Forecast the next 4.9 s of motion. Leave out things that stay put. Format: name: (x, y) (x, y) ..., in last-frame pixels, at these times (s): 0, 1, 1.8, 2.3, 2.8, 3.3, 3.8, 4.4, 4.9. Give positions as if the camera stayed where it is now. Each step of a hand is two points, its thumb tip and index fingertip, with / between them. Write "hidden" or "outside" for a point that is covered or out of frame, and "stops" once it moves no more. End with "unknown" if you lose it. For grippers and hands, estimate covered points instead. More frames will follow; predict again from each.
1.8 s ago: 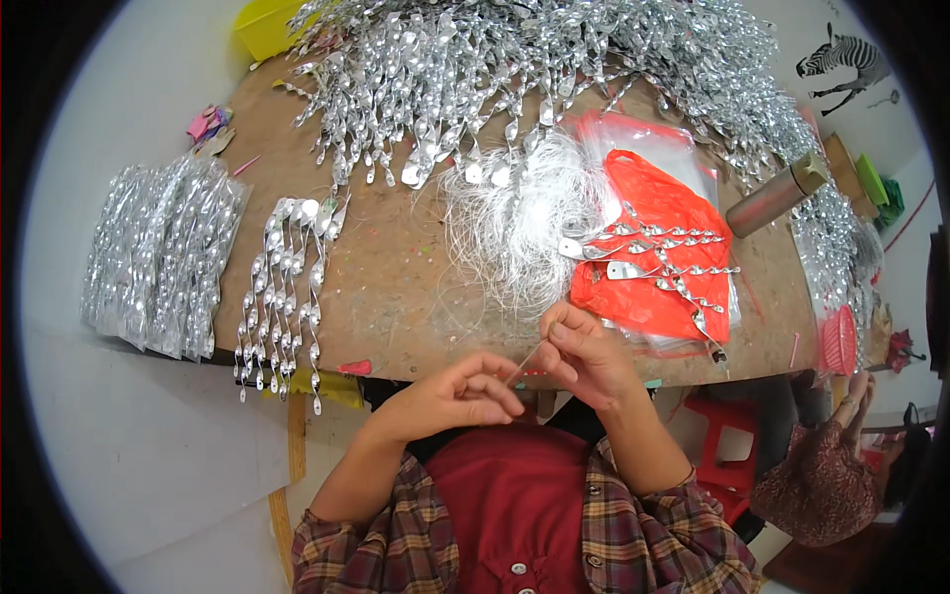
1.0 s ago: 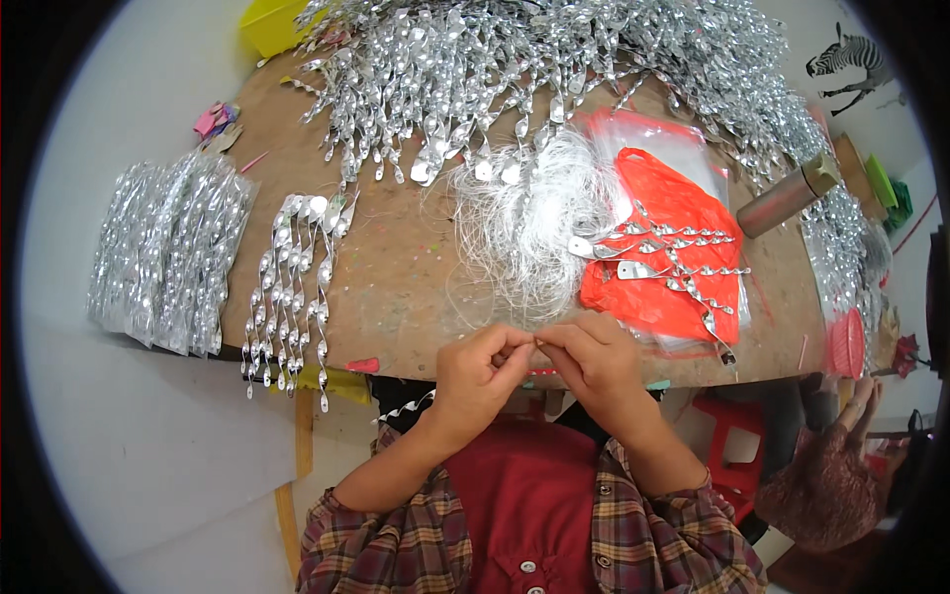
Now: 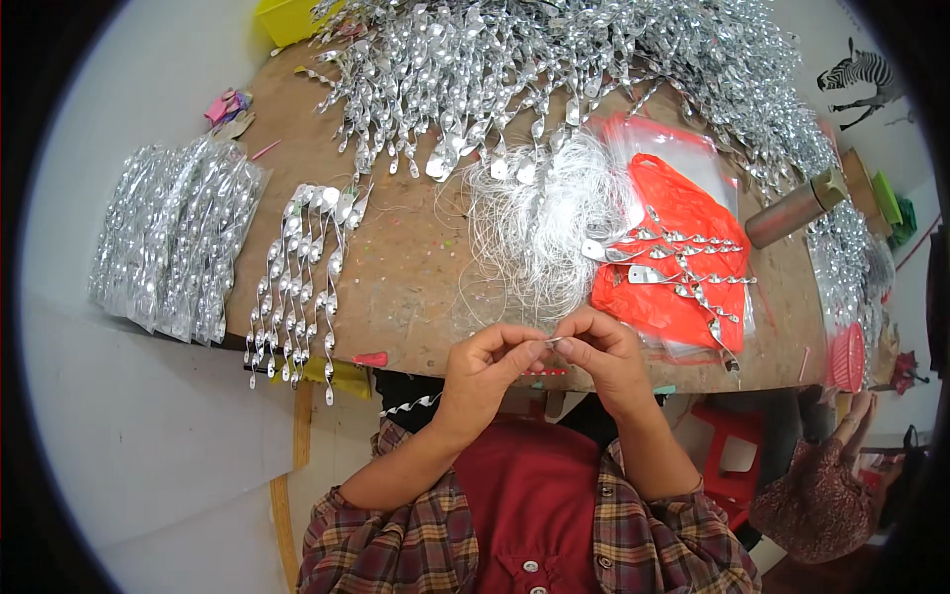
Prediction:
thin white string: (551, 342) (556, 343) (552, 343) (546, 344) (552, 352) (545, 347) (557, 342) (546, 345) (576, 340)
left hand: (534, 346)/(540, 339) (538, 352)/(538, 345) (541, 353)/(542, 351) (534, 341)/(542, 340) (534, 348)/(537, 346) (531, 340)/(537, 342) (535, 351)/(541, 344) (532, 347)/(538, 344) (544, 378)/(562, 354)
right hand: (561, 344)/(561, 341) (566, 328)/(559, 327) (561, 335)/(561, 337) (559, 344)/(558, 342) (568, 338)/(564, 333) (558, 349)/(558, 342) (572, 343)/(575, 337) (554, 352)/(548, 331) (588, 313)/(588, 311)

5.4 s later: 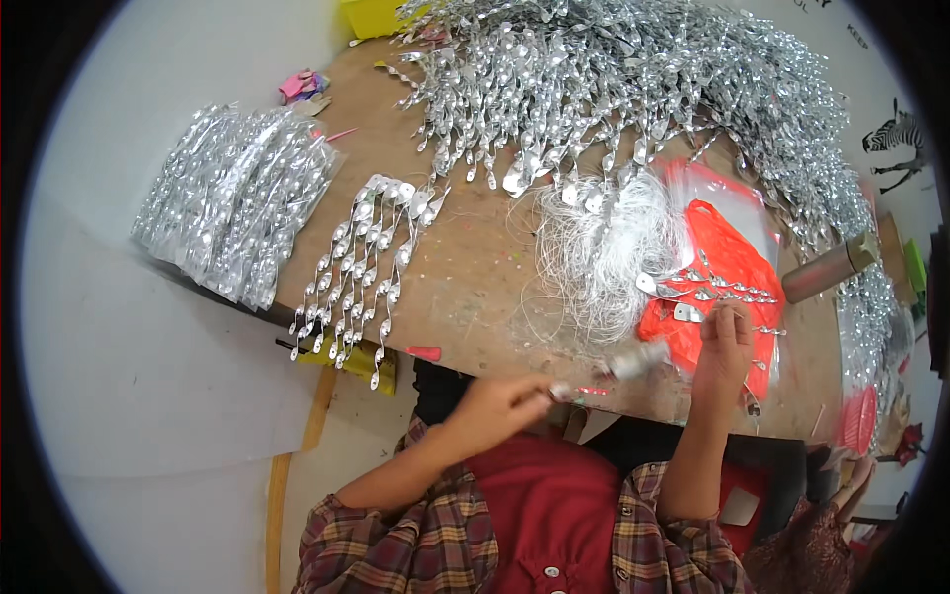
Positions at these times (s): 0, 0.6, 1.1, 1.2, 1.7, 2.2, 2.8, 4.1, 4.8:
twisted silver strip: (561, 392) (367, 250) hidden hidden hidden hidden hidden hidden hidden
twisted silver strip: hidden hidden hidden hidden (521, 158) (430, 133) (491, 356) (582, 356) (577, 373)
thin white string: hidden hidden hidden hidden hidden hidden hidden (614, 347) (588, 366)
left hand: (539, 400)/(550, 381) (382, 271)/(374, 251) (511, 183)/(499, 171) (515, 186)/(505, 169) (514, 192)/(502, 191) (312, 54)/(314, 60) (487, 285)/(500, 281) (581, 367)/(591, 336) (571, 365)/(580, 356)
right hand: (725, 310)/(720, 305) (678, 326)/(674, 317) (601, 365)/(600, 358) (598, 367)/(598, 358) (596, 367)/(595, 357) (556, 354)/(550, 347) (551, 361)/(550, 348) (629, 351)/(637, 335) (600, 370)/(595, 357)

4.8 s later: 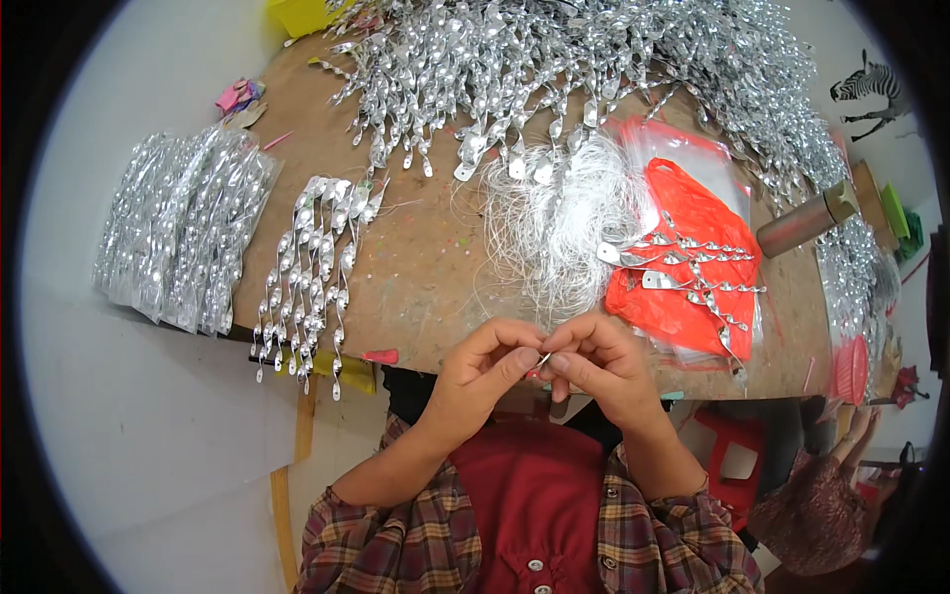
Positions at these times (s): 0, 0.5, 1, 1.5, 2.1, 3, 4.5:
twisted silver strip: (536, 365) (545, 357) (553, 349) (473, 362) (454, 377) (425, 399) (420, 405)
thin white string: (546, 356) (562, 339) (593, 326) (560, 328) (543, 365) (554, 345) (549, 347)
left hand: (527, 357)/(537, 346) (555, 344)/(552, 327) (550, 365)/(550, 340) (478, 373)/(491, 334) (519, 401)/(535, 363) (541, 355)/(544, 349) (536, 347)/(542, 342)
right hand: (560, 360)/(553, 346) (558, 356)/(546, 348) (616, 313)/(605, 313) (621, 298)/(611, 302) (574, 331)/(567, 331) (570, 347)/(566, 336) (560, 345)/(562, 340)

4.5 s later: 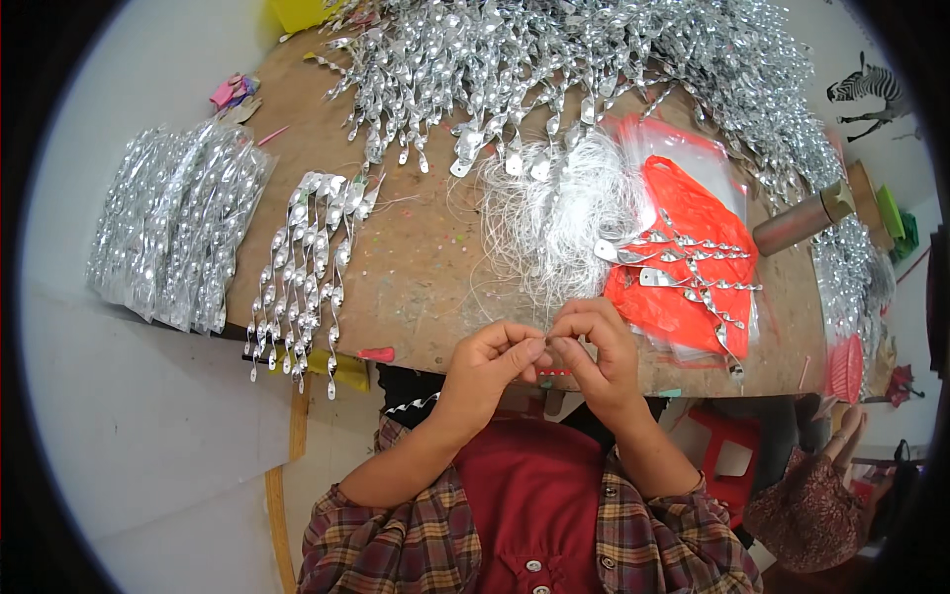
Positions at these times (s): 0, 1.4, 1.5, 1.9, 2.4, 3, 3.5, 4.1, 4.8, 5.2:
twisted silver strip: (417, 402) (416, 405) (416, 405) (400, 414) (522, 384) (299, 213) hidden hidden hidden hidden
twisted silver strip: hidden hidden hidden hidden hidden hidden (472, 126) (451, 103) (384, 376) (375, 362)
thin white string: (548, 343) (565, 340) (567, 344) (537, 348) (614, 304) hidden hidden hidden hidden hidden
left hand: (535, 344)/(540, 339) (541, 361)/(547, 353) (542, 360)/(548, 353) (518, 346)/(528, 345) (521, 389)/(532, 365) (308, 214)/(295, 196) (453, 163)/(442, 155) (347, 71)/(352, 79) (359, 290)/(367, 285) (360, 276)/(374, 261)
right hand: (559, 342)/(561, 337) (590, 322)/(582, 319) (593, 317)/(583, 317) (556, 336)/(548, 332) (677, 254)/(670, 240) (609, 289)/(601, 281) (558, 337)/(556, 327) (568, 328)/(565, 323) (469, 313)/(462, 308) (486, 309)/(489, 308)

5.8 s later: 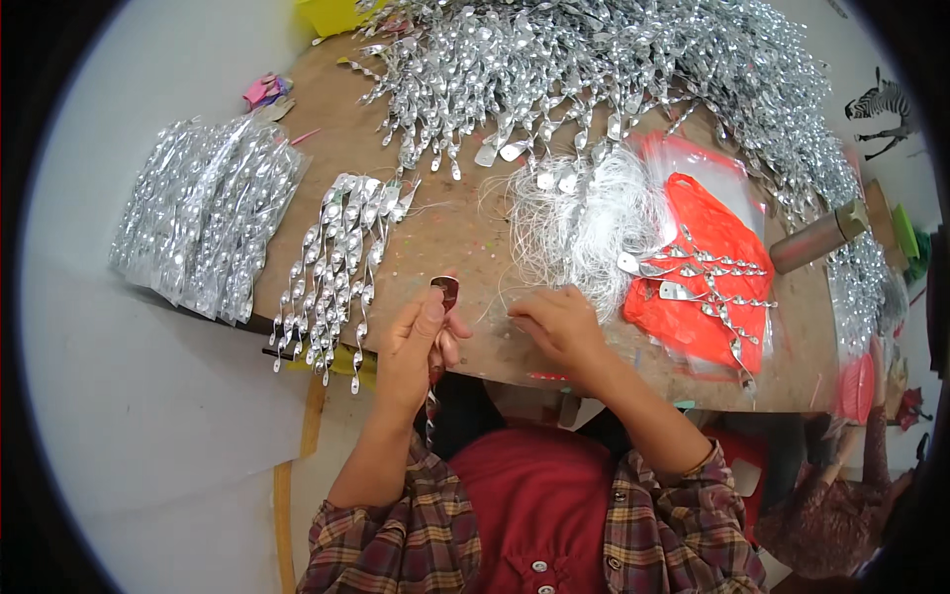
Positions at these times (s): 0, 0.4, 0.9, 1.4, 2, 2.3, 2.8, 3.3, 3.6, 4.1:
twisted silver strip: (435, 374) (431, 373) (500, 321) (542, 335) (541, 339) (538, 337) (549, 354) (550, 353) (548, 364) (488, 377)
thin white string: hidden hidden (543, 325) (566, 342) (562, 345) (561, 345) (558, 347) (557, 342) (569, 327) (584, 339)
left hand: (434, 298)/(453, 283) (415, 314)/(437, 320) (491, 329)/(507, 321) (536, 348)/(548, 322) (536, 354)/(547, 325) (534, 354)/(543, 324) (540, 361)/(552, 337) (545, 334)/(553, 335) (565, 336)/(571, 323) (526, 377)/(549, 345)
right hand: (523, 317)/(525, 315) (495, 326)/(489, 320) (564, 325)/(564, 323) (582, 347)/(589, 321) (576, 349)/(585, 328) (573, 350)/(582, 329) (571, 348)/(571, 331) (565, 349)/(561, 336) (578, 333)/(568, 335) (634, 301)/(626, 303)

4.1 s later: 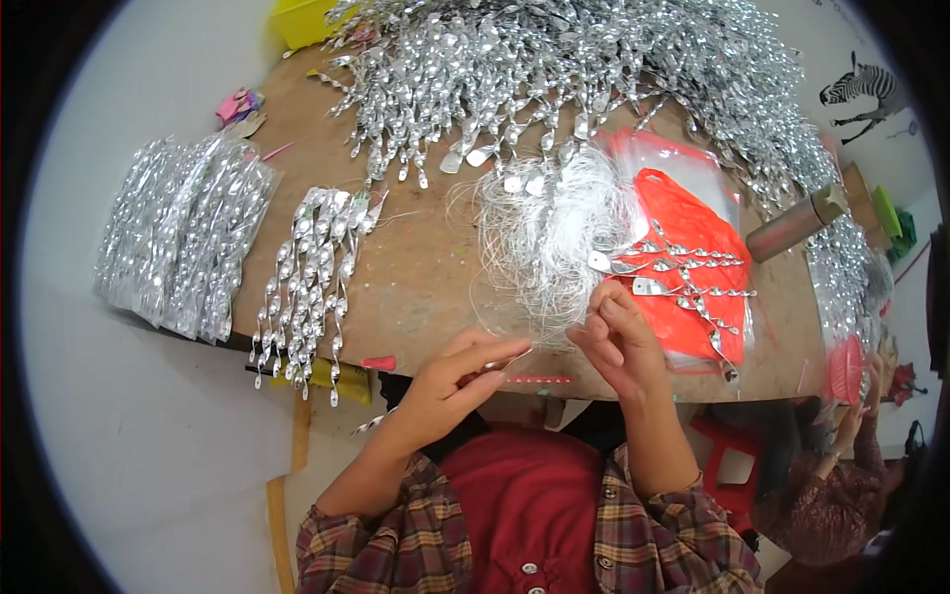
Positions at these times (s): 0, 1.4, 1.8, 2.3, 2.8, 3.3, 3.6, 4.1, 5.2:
twisted silver strip: (463, 382) (403, 412) (411, 403) (411, 408) (412, 409) (414, 410) (416, 403) stops
thin white string: (558, 340) (537, 350) (528, 347) (535, 351) (534, 347) (536, 352) (522, 348) (545, 345) (530, 353)
left hand: (501, 380)/(522, 347) (518, 362)/(524, 357) (519, 354)/(520, 350) (519, 355)/(527, 346) (521, 352)/(527, 346) (525, 356)/(529, 356) (523, 357)/(523, 357) (524, 359)/(527, 357) (525, 365)/(528, 363)
right hand: (607, 300)/(599, 302) (563, 330)/(556, 322) (545, 352)/(540, 340) (546, 345)/(544, 343) (546, 348)/(546, 346) (548, 342)/(541, 342) (535, 351)/(535, 346) (572, 329)/(565, 324) (539, 360)/(542, 351)

